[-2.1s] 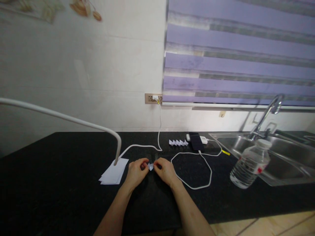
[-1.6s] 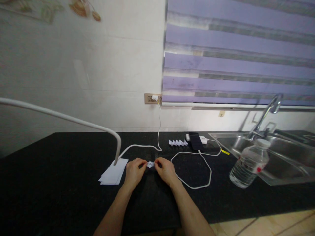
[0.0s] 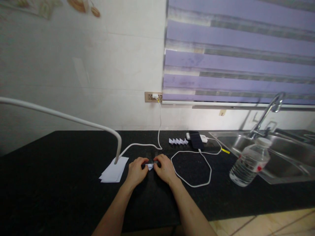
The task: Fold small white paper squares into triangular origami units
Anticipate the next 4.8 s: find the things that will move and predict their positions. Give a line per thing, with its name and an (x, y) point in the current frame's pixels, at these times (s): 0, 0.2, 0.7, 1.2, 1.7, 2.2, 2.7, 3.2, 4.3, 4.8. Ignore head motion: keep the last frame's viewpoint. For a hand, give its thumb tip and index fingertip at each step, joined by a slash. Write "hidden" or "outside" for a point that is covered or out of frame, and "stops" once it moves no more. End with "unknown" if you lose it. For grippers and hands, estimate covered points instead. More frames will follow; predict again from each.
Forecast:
small folded white origami paper: (150, 167) (149, 166) (149, 166) (149, 166) (151, 164) (152, 164) (150, 160) stops
left hand: (147, 165)/(149, 161) (146, 164)/(147, 161) (148, 164)/(148, 164) (147, 164)/(148, 164) (147, 162)/(147, 164) (143, 160)/(144, 159) (148, 160)/(149, 161) (146, 156)/(147, 157) (150, 161)/(151, 160) (150, 160)/(152, 160)
right hand: (156, 164)/(154, 161) (152, 166)/(151, 165) (151, 164)/(152, 165) (153, 161)/(153, 163) (155, 161)/(154, 162) (156, 160)/(153, 161) (152, 157)/(150, 159) (153, 161)/(153, 156) stops

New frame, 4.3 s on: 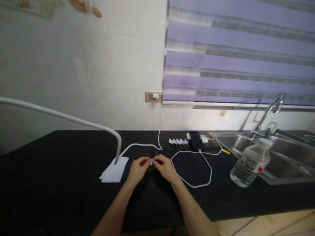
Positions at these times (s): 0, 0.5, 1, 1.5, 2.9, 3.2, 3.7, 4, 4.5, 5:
left hand: (150, 161)/(151, 160) (150, 160)/(152, 160) (152, 163)/(153, 162) (152, 163)/(154, 168) (152, 163)/(152, 168) (150, 160)/(151, 161) (149, 161)/(152, 162) (150, 162)/(152, 160) stops

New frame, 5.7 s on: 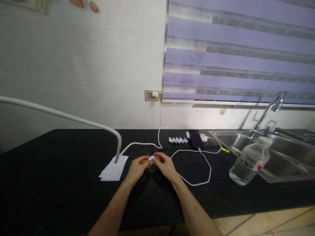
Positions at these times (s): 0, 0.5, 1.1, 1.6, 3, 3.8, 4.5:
right hand: (154, 159)/(153, 155) (154, 162)/(154, 153) (154, 160)/(152, 160) (153, 160)/(152, 159) (153, 160)/(152, 161) stops

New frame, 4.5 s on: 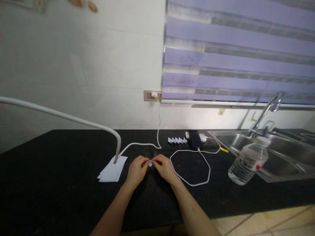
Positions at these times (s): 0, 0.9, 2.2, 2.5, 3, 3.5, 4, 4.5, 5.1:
right hand: (154, 161)/(151, 162) (154, 162)/(151, 163) (157, 165)/(157, 165) (154, 164)/(153, 163) (153, 167)/(153, 166) (153, 162)/(154, 164) (154, 163)/(154, 163) (152, 163)/(153, 162) (156, 159)/(156, 159)

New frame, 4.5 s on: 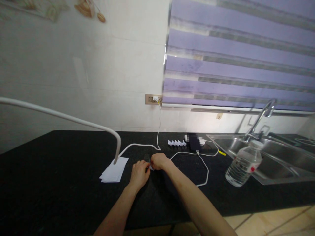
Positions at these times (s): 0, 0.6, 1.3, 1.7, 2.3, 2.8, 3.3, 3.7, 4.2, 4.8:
small folded white origami paper: (151, 167) (154, 163) (150, 160) (150, 158) (151, 159) (152, 163) (155, 166) (155, 172) (153, 176) (153, 177)
left hand: (148, 168)/(150, 168) (147, 166)/(150, 165) (152, 161)/(153, 161) (150, 159)/(152, 160) (149, 158)/(151, 161) (150, 163)/(152, 162) (151, 164)/(152, 165) (150, 172)/(153, 172) (149, 175)/(151, 179) (152, 178)/(152, 179)
right hand: (152, 165)/(152, 164) (156, 161)/(156, 161) (153, 160)/(153, 162) (152, 159)/(152, 162) (151, 159)/(151, 162) (155, 162)/(154, 164) (157, 167)/(156, 165) (158, 172)/(155, 169) (158, 175)/(156, 175) (157, 178)/(155, 177)

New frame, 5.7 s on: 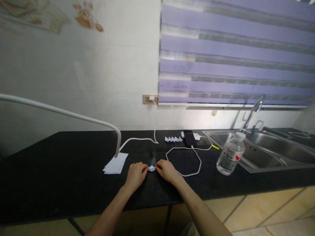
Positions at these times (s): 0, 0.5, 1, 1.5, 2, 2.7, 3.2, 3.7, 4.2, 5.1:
small folded white origami paper: (152, 168) (153, 167) (152, 167) (153, 169) (152, 168) (168, 145) (169, 145) (170, 146) (170, 146) hidden
left hand: (147, 168)/(148, 170) (146, 170)/(148, 169) (149, 163)/(148, 166) (150, 166)/(151, 167) (143, 163)/(145, 162) (144, 166)/(147, 164) stops
right hand: (157, 167)/(155, 168) (158, 168)/(157, 167) (154, 164)/(153, 165) (153, 164)/(153, 165) (156, 165)/(155, 165) (171, 144)/(171, 143) (171, 143)/(172, 142) (172, 141)/(174, 140) (170, 143)/(172, 142) (167, 145)/(169, 147)

